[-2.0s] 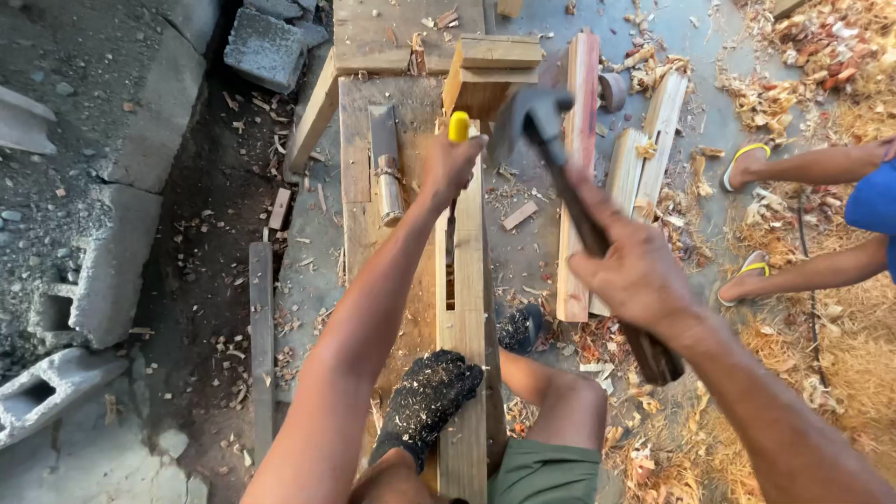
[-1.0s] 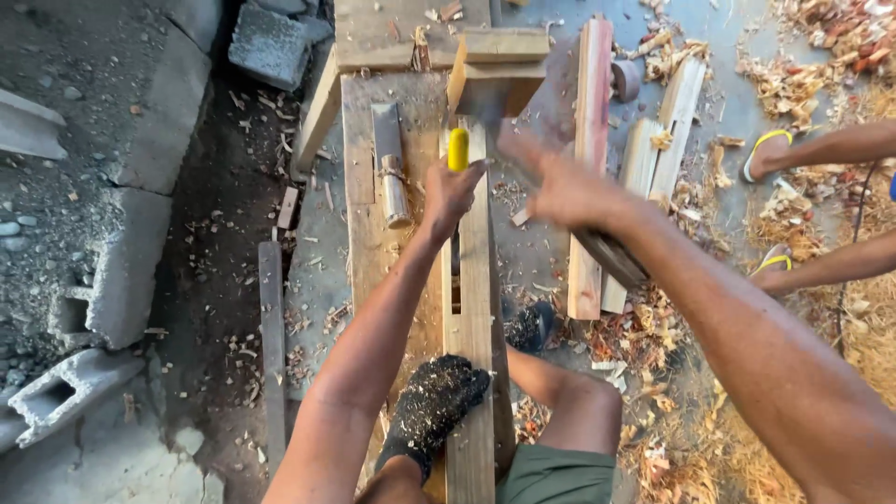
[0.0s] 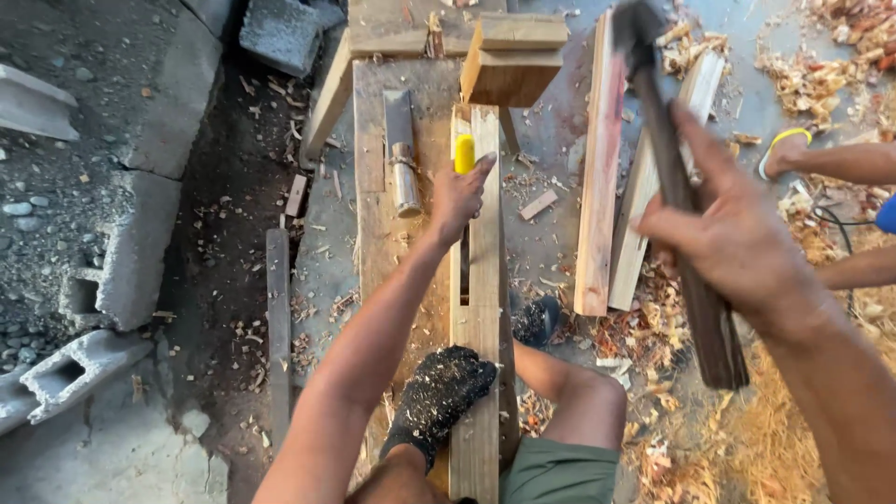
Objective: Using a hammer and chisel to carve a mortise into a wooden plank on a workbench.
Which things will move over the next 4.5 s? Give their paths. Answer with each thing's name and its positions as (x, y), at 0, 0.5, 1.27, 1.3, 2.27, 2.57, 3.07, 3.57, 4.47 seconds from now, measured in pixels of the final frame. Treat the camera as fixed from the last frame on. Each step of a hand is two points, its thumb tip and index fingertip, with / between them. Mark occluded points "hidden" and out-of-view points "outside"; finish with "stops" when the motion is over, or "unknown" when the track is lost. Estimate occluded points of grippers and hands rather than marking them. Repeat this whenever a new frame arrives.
claw hammer with dark wooden handle: (678, 189) (587, 221) (504, 423) (502, 423) (499, 382) (513, 377) outside outside (627, 442)
yellow-handled chisel: (463, 200) (462, 244) hidden hidden hidden outside outside (398, 291) (403, 297)
long pale wooden plank with mortise: (475, 308) (475, 308) (475, 308) (475, 308) (495, 337) (482, 321) (474, 319) stops
left hand: (492, 157)/(480, 179) (498, 224)/(480, 236) outside unknown
right hand: (643, 221)/(680, 102) (569, 263)/(542, 177) (485, 445)/(507, 409) (484, 446)/(507, 406) (471, 381)/(520, 345) (493, 371)/(523, 353) outside/(889, 490) outside/(746, 479) (600, 445)/(591, 434)

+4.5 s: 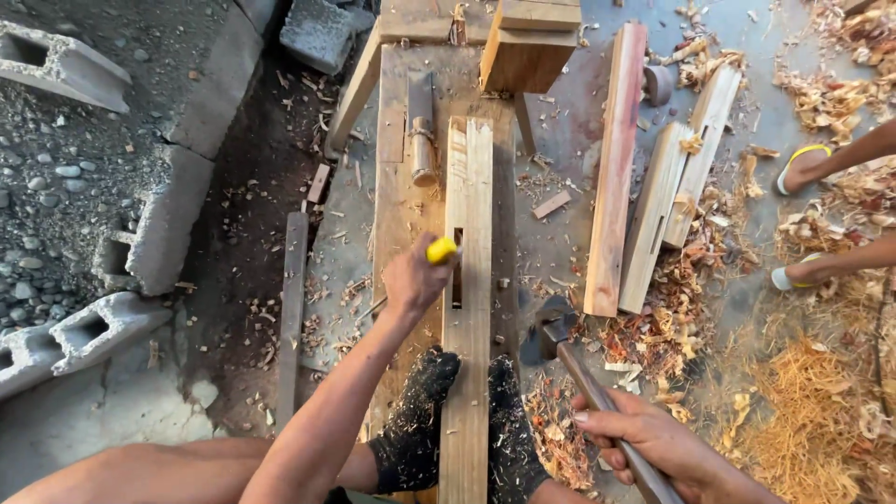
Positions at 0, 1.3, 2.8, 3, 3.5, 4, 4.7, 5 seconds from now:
claw hammer with dark wooden handle: (609, 416) (560, 210) (572, 444) (570, 445) (577, 446) (569, 450) (651, 350) (857, 271)
yellow-handled chisel: (409, 277) (464, 215) (430, 308) (431, 305) (433, 314) (453, 237) (465, 231) (467, 230)
left hand: (462, 259)/(440, 248) (496, 179)/(482, 188) (469, 315)/(454, 307) (473, 310)/(458, 300) (472, 315)/(454, 306) (487, 197)/(472, 208) (502, 199)/(489, 209) (509, 198)/(493, 209)
right hand: (581, 415)/(576, 411) (546, 227)/(510, 152) (570, 466)/(520, 421) (573, 460)/(521, 420) (581, 452)/(527, 419) (566, 454)/(519, 410) (615, 363)/(627, 258) (740, 275)/(733, 230)

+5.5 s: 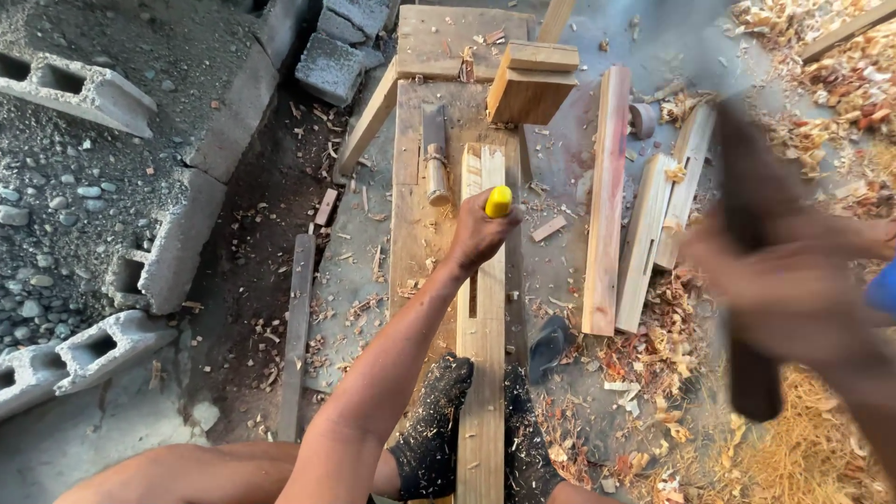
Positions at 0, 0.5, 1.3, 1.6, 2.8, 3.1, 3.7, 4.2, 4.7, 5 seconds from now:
claw hammer with dark wooden handle: (742, 196) (584, 266) (570, 204) (685, 277) outside (590, 254) (591, 229) (720, 350) (721, 84) (578, 209)
yellow-handled chisel: (486, 238) (481, 241) (479, 199) (461, 234) (486, 219) (484, 225) (482, 214) (476, 196) (480, 193) (483, 209)
left hand: (524, 206)/(508, 214) (514, 204)/(508, 210) (501, 159)/(490, 168) (510, 196)/(494, 210) (528, 184)/(524, 182) (520, 191)/(516, 187) (514, 181)/(505, 188) (499, 154)/(485, 159) (505, 150)/(494, 157) (514, 180)/(508, 181)
right hand: (687, 271)/(699, 172) (563, 279)/(545, 192) (555, 213)/(544, 150) (648, 282)/(651, 203) (859, 167)/(852, 162) (576, 259)/(555, 172) (566, 246)/(547, 156) (688, 355)/(691, 264) (685, 65)/(705, 62) (562, 228)/(541, 148)

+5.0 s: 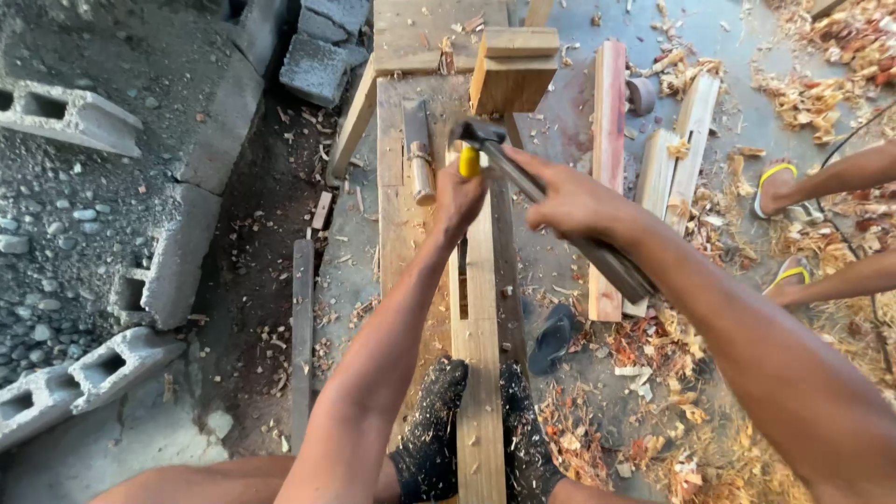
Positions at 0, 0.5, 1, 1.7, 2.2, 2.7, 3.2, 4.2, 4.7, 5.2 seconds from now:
claw hammer with dark wooden handle: (554, 207) (686, 348) (686, 348) (556, 258) (773, 145) (599, 149) (568, 201) (725, 290) (564, 238) (745, 84)
yellow-handled chisel: (465, 210) (447, 228) (463, 237) (466, 238) (469, 234) (461, 186) (479, 227) (473, 227) (474, 214) (477, 197)
left hand: (494, 179)/(489, 180) (470, 191)/(459, 200) (502, 195)/(481, 211) (503, 196)/(498, 202) (503, 198)/(486, 207) (485, 139)/(479, 154) (501, 186)/(497, 190) (513, 190)/(492, 202) (511, 173)/(504, 178) (506, 161)/(497, 172)
right hand: (538, 227)/(515, 146) (658, 369)/(664, 270) (652, 367)/(663, 269) (556, 268)/(555, 242) (680, 163)/(697, 130) (571, 173)/(586, 60) (548, 220)/(526, 144) (695, 314)/(727, 224) (567, 241)/(538, 147) (633, 187)/(609, 94)

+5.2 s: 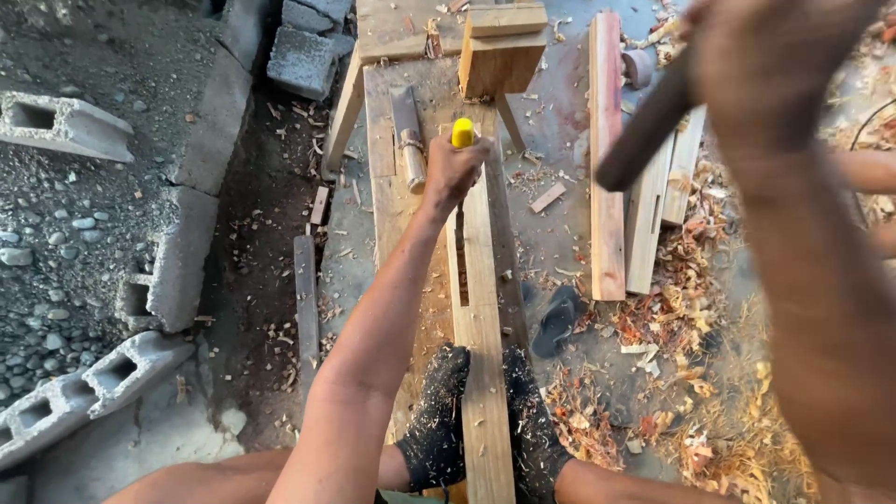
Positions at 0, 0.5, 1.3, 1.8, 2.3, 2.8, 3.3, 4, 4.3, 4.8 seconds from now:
claw hammer with dark wooden handle: (728, 49) (619, 274) (635, 275) (813, 187) (592, 186) (561, 251) (646, 268) (731, 180) (684, 132) (864, 89)
yellow-handled chisel: (461, 182) (456, 244) (443, 210) (449, 204) (454, 197) (455, 234) (445, 200) (456, 205) stops
left hand: (489, 143)/(480, 155) (497, 234)/(476, 241) (472, 164)/(460, 179) (485, 159)/(470, 175) (487, 156)/(479, 162) (480, 194)/(469, 201) (472, 161)/(459, 173) (493, 170)/(482, 182) (498, 165)/(482, 166) (496, 175)/(479, 189)
right hand: (616, 164)/(588, 67) (585, 294)/(574, 195) (605, 298)/(610, 194) (731, 153)/(737, 161) (565, 207)/(555, 94) (549, 267)/(523, 173) (615, 284)/(626, 182) (666, 216)/(692, 87) (644, 170)/(626, 137) (703, 117)/(786, 16)

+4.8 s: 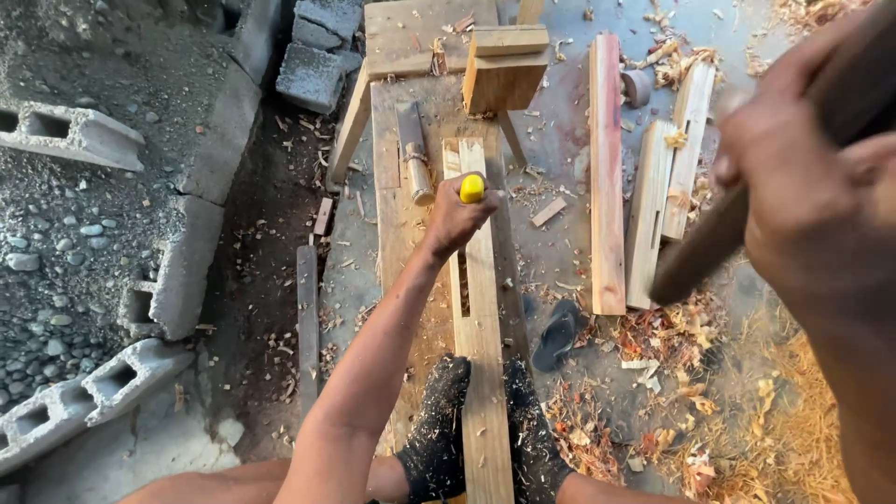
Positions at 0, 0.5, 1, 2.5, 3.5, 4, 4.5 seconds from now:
claw hammer with dark wooden handle: (833, 112) (611, 310) (651, 312) (545, 222) (670, 293) (708, 261) hidden
yellow-handled chisel: (466, 223) (455, 247) (441, 207) (455, 205) (435, 224) (462, 214) (463, 185)
left hand: (502, 190)/(485, 203) (480, 218)/(481, 218) (466, 166)/(451, 185) (484, 165)/(481, 174) (476, 191)/(460, 200) (494, 179)/(478, 193) (495, 146)/(486, 152)
right hand: (692, 135)/(761, 48) (596, 331)/(564, 241) (625, 336)/(630, 241) (538, 233)/(501, 154) (632, 292)/(651, 202) (667, 298)/(722, 181) unknown

